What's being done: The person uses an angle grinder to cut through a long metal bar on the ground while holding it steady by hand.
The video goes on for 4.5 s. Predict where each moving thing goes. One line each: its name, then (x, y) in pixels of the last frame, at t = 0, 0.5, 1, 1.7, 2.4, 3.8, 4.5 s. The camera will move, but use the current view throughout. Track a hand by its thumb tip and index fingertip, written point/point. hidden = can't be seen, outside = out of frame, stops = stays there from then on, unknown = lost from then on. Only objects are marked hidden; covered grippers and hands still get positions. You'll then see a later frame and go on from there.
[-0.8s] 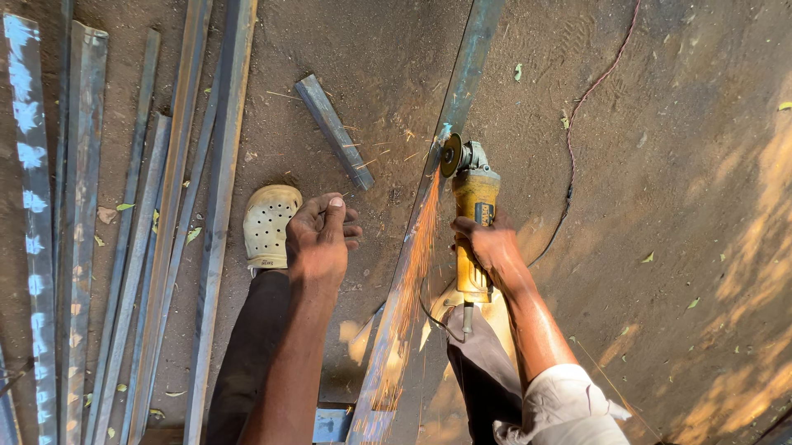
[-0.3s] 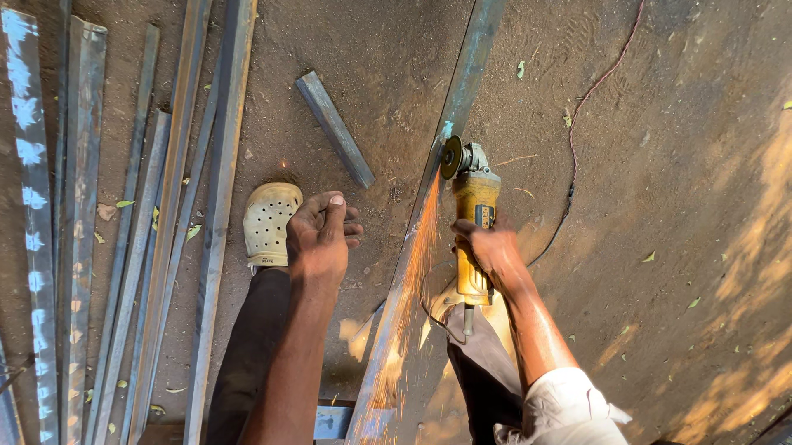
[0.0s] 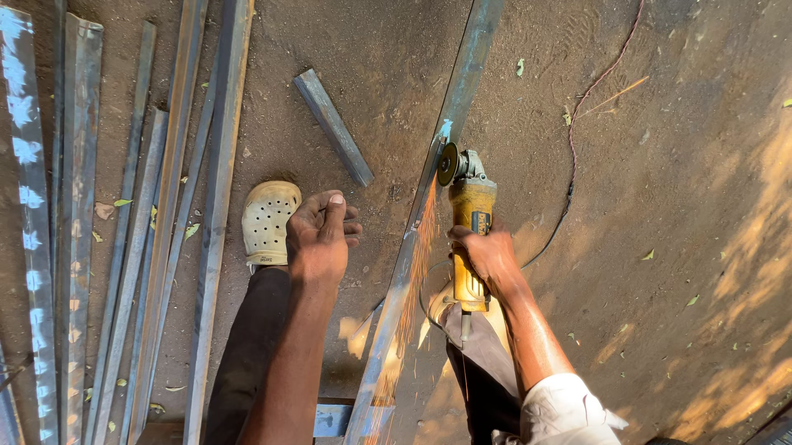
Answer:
yellow angle grinder: (470, 225) (471, 229) (469, 232) (474, 220) (469, 220) (455, 290) (458, 278)
right hand: (452, 230)/(464, 237) (453, 235)/(463, 240) (450, 239)/(459, 244) (456, 224)/(458, 225) (449, 228)/(443, 219) (438, 292)/(444, 293) (437, 274)/(441, 273)

